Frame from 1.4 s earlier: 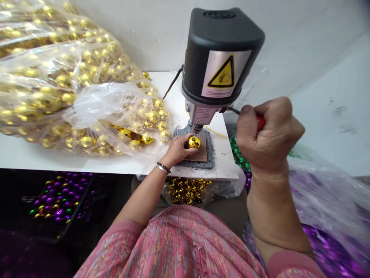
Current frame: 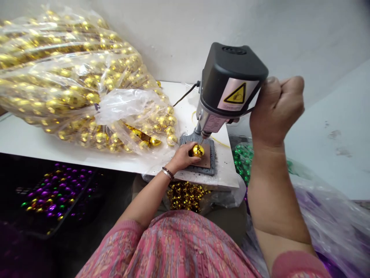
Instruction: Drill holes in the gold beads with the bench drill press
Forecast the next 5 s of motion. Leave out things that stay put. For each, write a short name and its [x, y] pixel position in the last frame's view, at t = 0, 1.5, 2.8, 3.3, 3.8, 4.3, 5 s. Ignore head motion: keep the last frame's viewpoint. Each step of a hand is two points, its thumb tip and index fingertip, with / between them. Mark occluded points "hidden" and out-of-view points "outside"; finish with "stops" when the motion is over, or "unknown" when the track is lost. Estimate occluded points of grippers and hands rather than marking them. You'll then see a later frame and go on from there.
drill press feed lever with red knob: [254, 109] [255, 106] [260, 119] [245, 137] [241, 139] [258, 112] [256, 115]
shiny gold bead: hidden [188, 151] [199, 149] [200, 149] [200, 149] [190, 165] hidden
left hand: [199, 160]/[200, 145] [184, 146]/[187, 142] [199, 155]/[201, 143] [200, 156]/[201, 143] [200, 156]/[200, 143] [186, 176]/[195, 158] [160, 147]/[159, 142]
right hand: [280, 77]/[269, 96] [276, 67]/[269, 88] [267, 106]/[261, 117] [242, 139]/[243, 140] [240, 143]/[240, 146] [284, 85]/[269, 102] [282, 93]/[267, 108]

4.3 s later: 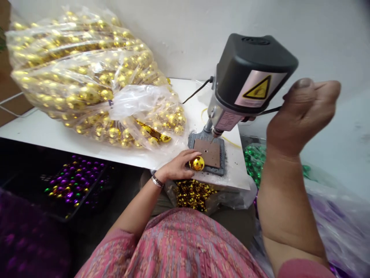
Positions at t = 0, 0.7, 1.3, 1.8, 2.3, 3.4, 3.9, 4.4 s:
drill press feed lever with red knob: [279, 109] [277, 112] [280, 111] [284, 112] [275, 120] [274, 119] stops
shiny gold bead: [165, 138] [169, 139] [201, 144] [206, 145] [208, 147] [208, 148] [199, 180] hidden
left hand: [194, 174]/[203, 157] [168, 144]/[167, 139] [203, 146]/[201, 141] [206, 151]/[204, 139] [208, 154]/[207, 140] [208, 156]/[208, 143] [164, 145]/[171, 139] [168, 142]/[166, 135]
right hand: [316, 77]/[292, 98] [312, 87]/[289, 105] [316, 86]/[287, 102] [318, 89]/[284, 102] [280, 109]/[276, 118] [292, 109]/[278, 122] [309, 104]/[287, 114] [302, 106]/[284, 114]

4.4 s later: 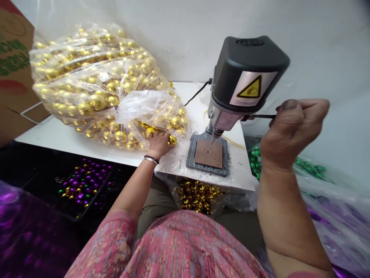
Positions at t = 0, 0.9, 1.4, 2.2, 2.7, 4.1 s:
drill press feed lever with red knob: [271, 117] [272, 117] [277, 110] [273, 98] [270, 124] [274, 111]
shiny gold bead: [171, 140] [188, 145] [204, 145] [210, 148] stops
left hand: [171, 144]/[170, 137] [189, 148]/[190, 139] [207, 147]/[206, 142] [212, 155]/[210, 140] [212, 155]/[210, 140] [209, 160]/[211, 145]
right hand: [297, 103]/[283, 112] [298, 104]/[280, 111] [295, 79]/[291, 104] [286, 57]/[299, 78] [271, 119]/[273, 127] [297, 87]/[286, 105]

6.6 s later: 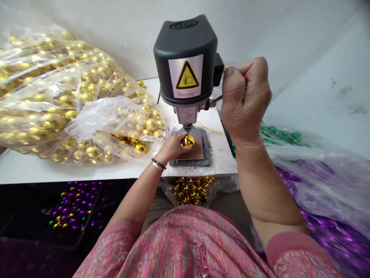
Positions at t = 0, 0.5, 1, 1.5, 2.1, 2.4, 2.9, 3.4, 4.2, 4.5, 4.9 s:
drill press feed lever with red knob: [226, 93] [227, 96] [227, 99] [222, 116] [216, 125] [225, 100] [224, 103] [222, 105] [222, 81] stops
shiny gold bead: [188, 142] [189, 143] [190, 142] [191, 143] [191, 143] [190, 144] [184, 190] hidden hidden hidden hidden
shiny gold bead: [140, 148] [140, 148] [140, 148] [140, 148] [140, 148] [140, 148] [140, 148] [156, 146] [181, 141] [184, 141] [186, 141]
left hand: [189, 147]/[188, 137] [189, 150]/[190, 135] [194, 148]/[190, 134] [193, 149]/[190, 135] [194, 149]/[192, 138] [192, 152]/[191, 137] [140, 148]/[142, 146] [158, 152]/[155, 141] [183, 146]/[178, 137] [185, 147]/[184, 136] [187, 146]/[186, 136]
right hand: [231, 62]/[233, 85] [231, 66]/[231, 87] [231, 80]/[230, 95] [220, 120]/[223, 124] [218, 131]/[220, 134] [231, 87]/[232, 100] [235, 80]/[237, 96] [233, 87]/[232, 97] [227, 36]/[233, 51] stops

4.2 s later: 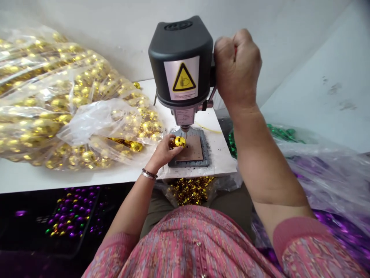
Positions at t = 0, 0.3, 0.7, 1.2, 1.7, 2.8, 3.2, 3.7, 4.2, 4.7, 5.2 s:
drill press feed lever with red knob: [219, 81] [219, 81] [219, 81] [220, 81] [224, 108] [217, 122] [223, 102] [223, 106] stops
shiny gold bead: [179, 142] [182, 142] [184, 142] [188, 143] [189, 143] [189, 143] [188, 145] [188, 190] hidden hidden hidden
shiny gold bead: [136, 147] [136, 147] [136, 147] [136, 147] [136, 147] [136, 147] [136, 147] [136, 147] [150, 147] [160, 147] [181, 143]
left hand: [182, 147]/[177, 138] [184, 148]/[182, 137] [186, 147]/[185, 136] [187, 150]/[189, 136] [189, 151]/[188, 135] [190, 152]/[190, 136] [188, 154]/[187, 138] [152, 155]/[159, 150] [148, 146]/[149, 143] [164, 152]/[163, 142] [184, 146]/[181, 136]
right hand: [222, 36]/[229, 52] [222, 36]/[230, 52] [220, 34]/[231, 52] [224, 34]/[231, 53] [222, 100]/[228, 107] [219, 132]/[218, 134] [230, 89]/[231, 101] [232, 93]/[233, 101] [229, 96]/[230, 102] [227, 98]/[226, 103] [226, 98]/[222, 103]

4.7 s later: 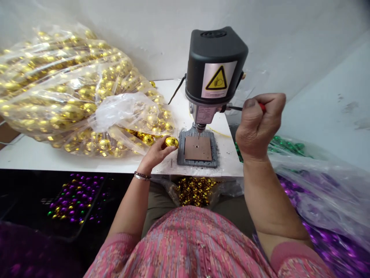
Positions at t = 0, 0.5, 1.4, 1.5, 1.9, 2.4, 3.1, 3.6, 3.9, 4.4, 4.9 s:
drill press feed lever with red knob: [243, 109] [243, 108] [244, 107] [246, 103] [248, 101] [239, 119] [237, 123] [245, 108] [244, 109] [242, 110] [242, 111]
shiny gold bead: [171, 143] [192, 142] [196, 144] [197, 143] [199, 143] [199, 143] [200, 143] [198, 146] [192, 158] hidden hidden
shiny gold bead: [149, 140] [149, 140] [149, 140] [149, 140] [149, 140] [149, 140] [149, 140] [149, 140] [149, 140] [164, 141] [171, 144]
left hand: [175, 148]/[174, 139] [194, 145]/[192, 135] [196, 151]/[197, 136] [197, 151]/[197, 135] [198, 151]/[199, 135] [199, 151]/[200, 136] [200, 152]/[202, 138] [196, 155]/[199, 138] [178, 159]/[183, 148] [172, 142]/[171, 138] [174, 146]/[171, 147]
right hand: [251, 100]/[247, 106] [250, 100]/[243, 105] [245, 97]/[248, 105] [246, 90]/[252, 100] [251, 82]/[256, 95] [240, 123]/[242, 127] [236, 130]/[238, 132] [255, 96]/[254, 106] [255, 99]/[256, 108] [252, 103]/[252, 108] [248, 106]/[248, 110]

